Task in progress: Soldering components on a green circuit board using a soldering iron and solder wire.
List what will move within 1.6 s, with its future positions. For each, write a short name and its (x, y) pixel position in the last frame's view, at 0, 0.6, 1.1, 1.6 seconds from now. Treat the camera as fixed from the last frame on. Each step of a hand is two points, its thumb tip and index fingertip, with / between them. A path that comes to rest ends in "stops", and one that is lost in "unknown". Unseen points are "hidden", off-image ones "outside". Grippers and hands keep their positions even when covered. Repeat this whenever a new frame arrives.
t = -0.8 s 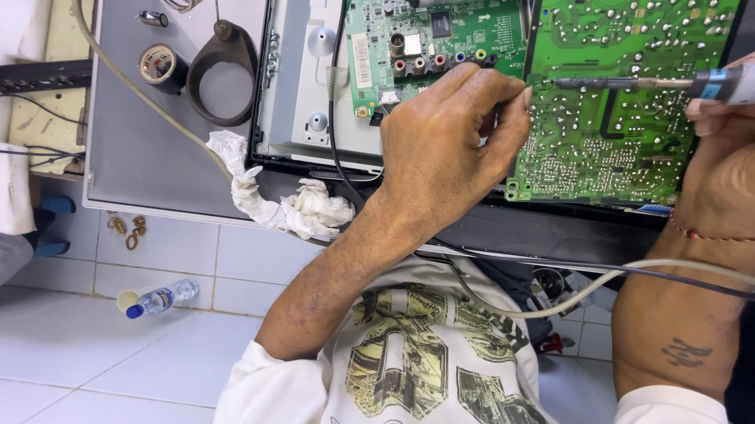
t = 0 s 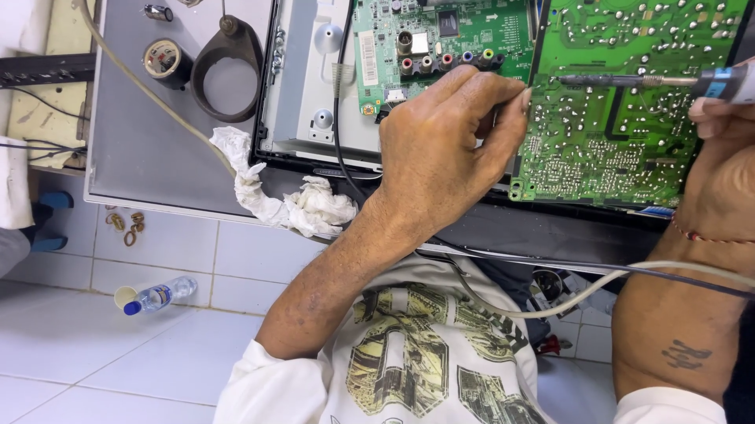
soldering iron with blue-labelled handle: (675, 81) outside outside outside
short piece of solder wire: (538, 85) (452, 117) (441, 164) (451, 162)
left hand: (524, 98)/(520, 98) (444, 142)/(447, 131) (421, 168)/(420, 158) (436, 170)/(430, 160)
right hand: outside/(708, 106) outside outside outside

